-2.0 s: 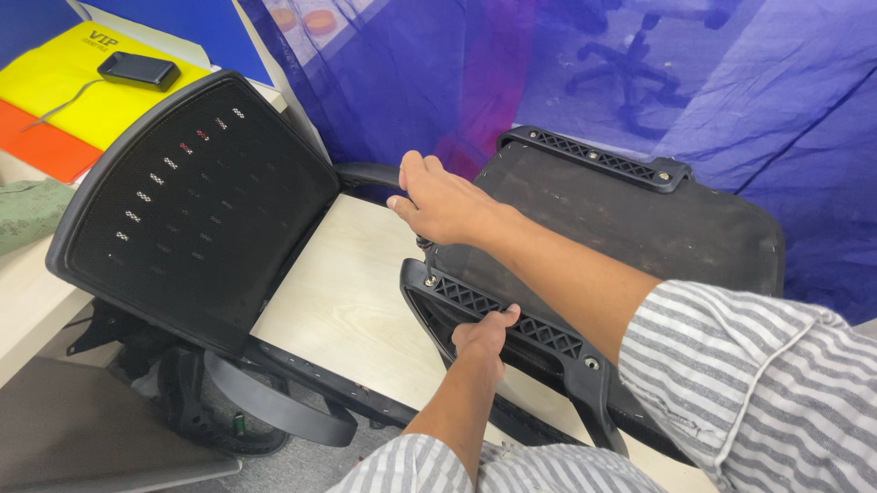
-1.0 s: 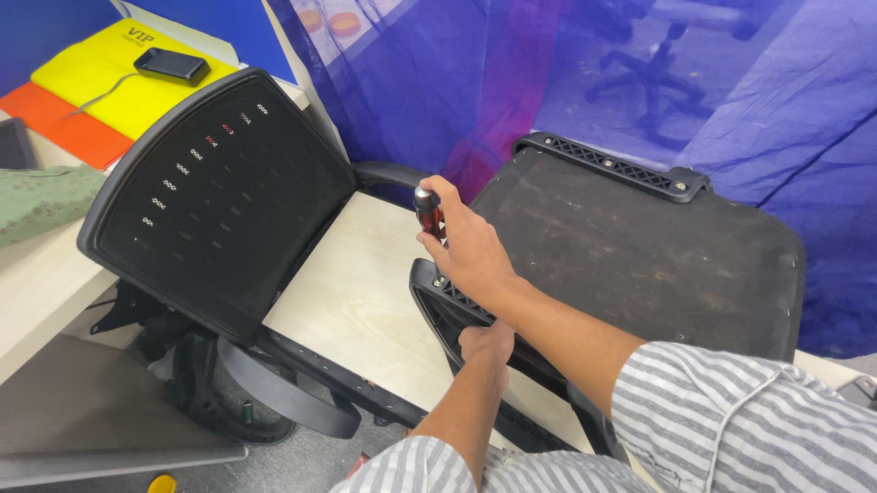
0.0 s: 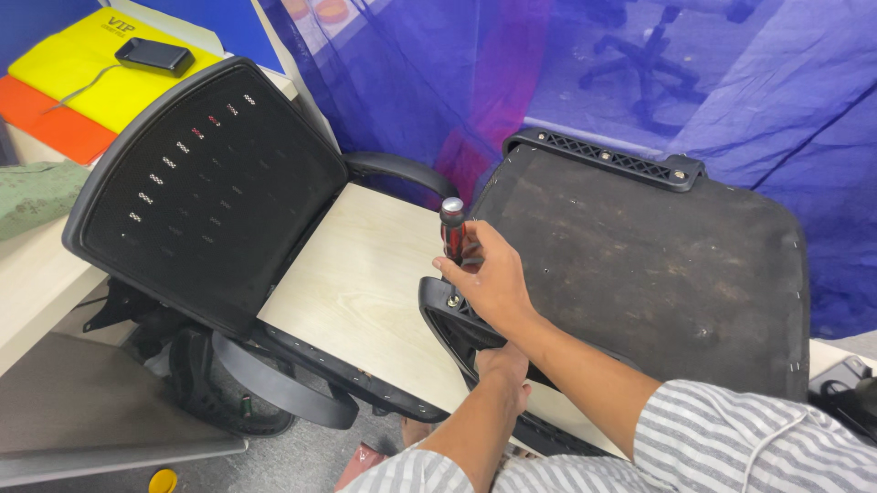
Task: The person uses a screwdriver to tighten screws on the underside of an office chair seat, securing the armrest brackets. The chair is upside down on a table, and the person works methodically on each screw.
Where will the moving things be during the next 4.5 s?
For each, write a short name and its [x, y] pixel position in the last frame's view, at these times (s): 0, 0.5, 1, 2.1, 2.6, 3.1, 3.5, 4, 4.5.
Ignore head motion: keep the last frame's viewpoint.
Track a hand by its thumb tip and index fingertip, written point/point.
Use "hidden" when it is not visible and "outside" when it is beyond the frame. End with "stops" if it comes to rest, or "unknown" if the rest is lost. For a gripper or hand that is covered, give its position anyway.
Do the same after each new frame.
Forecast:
red and black screwdriver: [452, 241] [446, 235] [458, 225] [449, 227] [453, 235] [451, 223] [463, 236] [456, 234] [454, 217]
left hand: [526, 324]/[515, 350] [533, 318]/[520, 348] [535, 330]/[520, 349] [532, 329]/[517, 346] [532, 324]/[520, 344] [542, 329]/[518, 346] [535, 335]/[516, 348] [538, 336]/[515, 348] [549, 324]/[526, 334]
right hand: [439, 265]/[455, 237] [439, 261]/[444, 237] [447, 246]/[452, 231] [434, 248]/[442, 243] [446, 257]/[438, 247] [440, 242]/[452, 231] [450, 256]/[454, 244] [453, 256]/[446, 242] [436, 236]/[439, 241]

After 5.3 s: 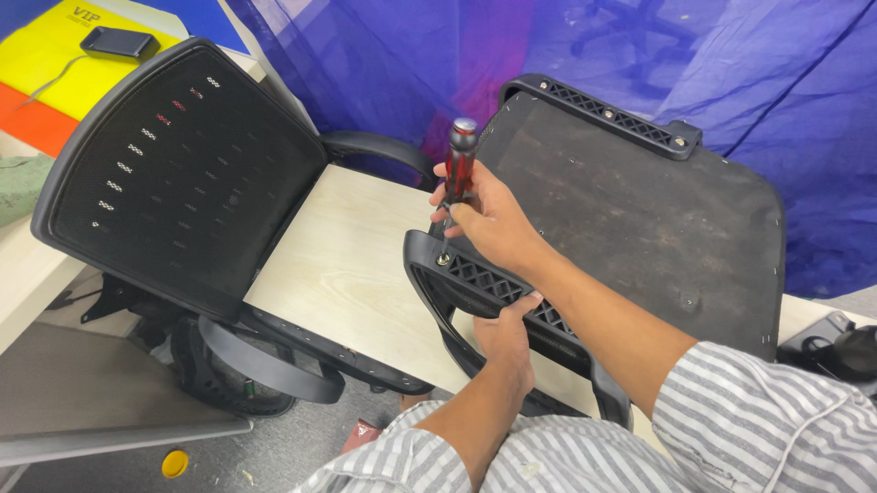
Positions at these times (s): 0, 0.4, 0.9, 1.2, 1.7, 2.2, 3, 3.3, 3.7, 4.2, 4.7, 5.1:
red and black screwdriver: [459, 179] [468, 181] [488, 166] [528, 147] [545, 170] [589, 175] [588, 261] [588, 264] [604, 240] [597, 228] [603, 207] [612, 209]
black chair seat with armrests: [617, 230] [614, 229] [617, 228] [622, 229] [627, 234] [629, 233] [635, 223] [628, 223] [632, 224] [638, 223] [625, 219] [628, 217]
left hand: [538, 298]/[515, 284] [525, 277]/[493, 274] [526, 271]/[493, 256] [539, 261]/[498, 250] [538, 263]/[487, 231] [544, 268]/[489, 228] [548, 272]/[499, 215] [550, 265]/[494, 221] [549, 281]/[508, 221] [561, 279]/[529, 227] [546, 285]/[496, 222] [548, 285]/[498, 221]
right hand: [453, 209]/[436, 169] [437, 204]/[445, 184] [458, 183]/[463, 170] [491, 168]/[503, 143] [544, 160]/[535, 152] [564, 178]/[589, 158] [619, 242]/[571, 275] [606, 238]/[552, 269] [606, 206]/[588, 241] [603, 205]/[581, 228] [591, 179]/[586, 217] [596, 188]/[582, 206]

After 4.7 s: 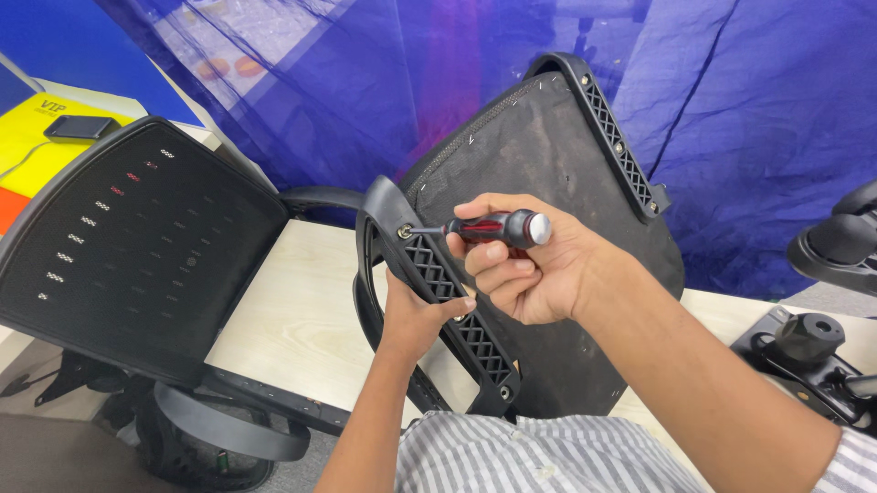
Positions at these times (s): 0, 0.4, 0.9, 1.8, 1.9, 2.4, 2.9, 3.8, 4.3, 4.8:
red and black screwdriver: [480, 229] [488, 229] [482, 245] [486, 250] [487, 254] [481, 267] [484, 253] [463, 196] [455, 199] [481, 200]
left hand: [473, 306]/[427, 253] [475, 306]/[428, 252] [476, 298]/[425, 253] [467, 291]/[433, 255] [468, 288]/[430, 252] [466, 270]/[447, 268] [469, 286]/[442, 258] [467, 285]/[432, 257] [468, 287]/[440, 260] [467, 286]/[433, 260]
right hand: [467, 206]/[466, 239] [473, 213]/[461, 229] [463, 218]/[470, 246] [466, 220]/[461, 245] [461, 222]/[462, 246] [462, 246]/[454, 257] [463, 222]/[461, 249] [456, 187]/[473, 169] [455, 214]/[474, 155] [452, 201]/[491, 195]

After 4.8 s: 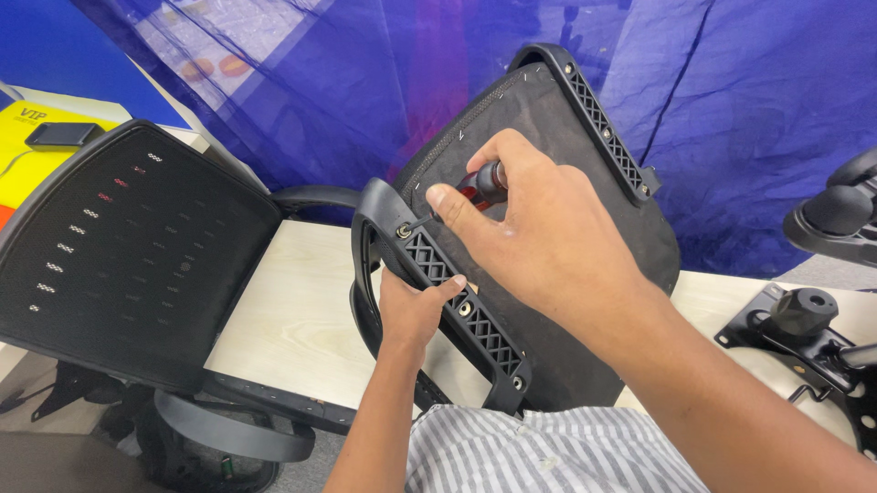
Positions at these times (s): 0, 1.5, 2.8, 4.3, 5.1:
red and black screwdriver: [470, 194] [452, 216] [455, 215] [453, 217] [447, 223]
right hand: [440, 197]/[480, 189] [443, 192]/[465, 201] [451, 187]/[484, 209] [451, 229]/[450, 210] [443, 196]/[477, 217]

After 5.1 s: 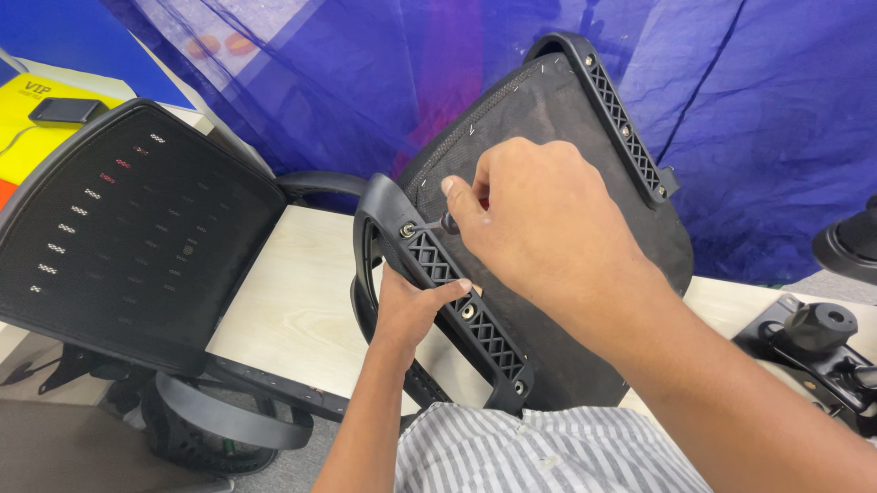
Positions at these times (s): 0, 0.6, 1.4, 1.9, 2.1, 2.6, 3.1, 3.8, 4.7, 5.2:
red and black screwdriver: [459, 218] [468, 210] [464, 207] [449, 209] [450, 199] [450, 204] [467, 194] [439, 213] [420, 227] [456, 191]
right hand: [457, 189]/[490, 212] [468, 219]/[467, 180] [470, 187]/[489, 166] [412, 221]/[442, 188] [433, 190]/[489, 230] [456, 223]/[448, 201] [513, 194]/[451, 189] [451, 197]/[488, 182] [430, 192]/[492, 213] [441, 188]/[465, 181]

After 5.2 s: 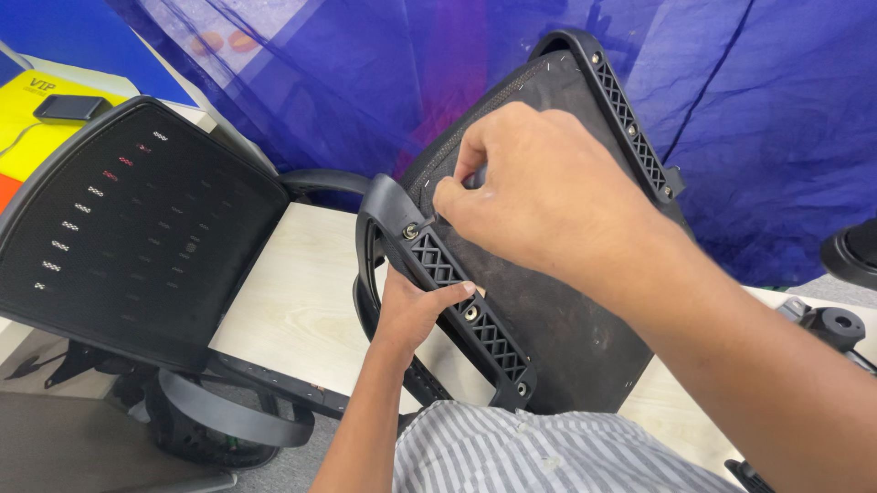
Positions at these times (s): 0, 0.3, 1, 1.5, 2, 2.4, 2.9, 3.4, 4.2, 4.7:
red and black screwdriver: [463, 192] [458, 200] [455, 210] [437, 220] [460, 191] [486, 200] [498, 221] [499, 210] [484, 212] [499, 217]
right hand: [448, 188]/[472, 181] [445, 200]/[472, 199] [450, 237]/[455, 179] [457, 187]/[493, 183] [468, 212]/[468, 172] [465, 217]/[510, 193] [503, 235]/[519, 177] [492, 226]/[495, 207] [513, 211]/[568, 183] [542, 238]/[573, 169]

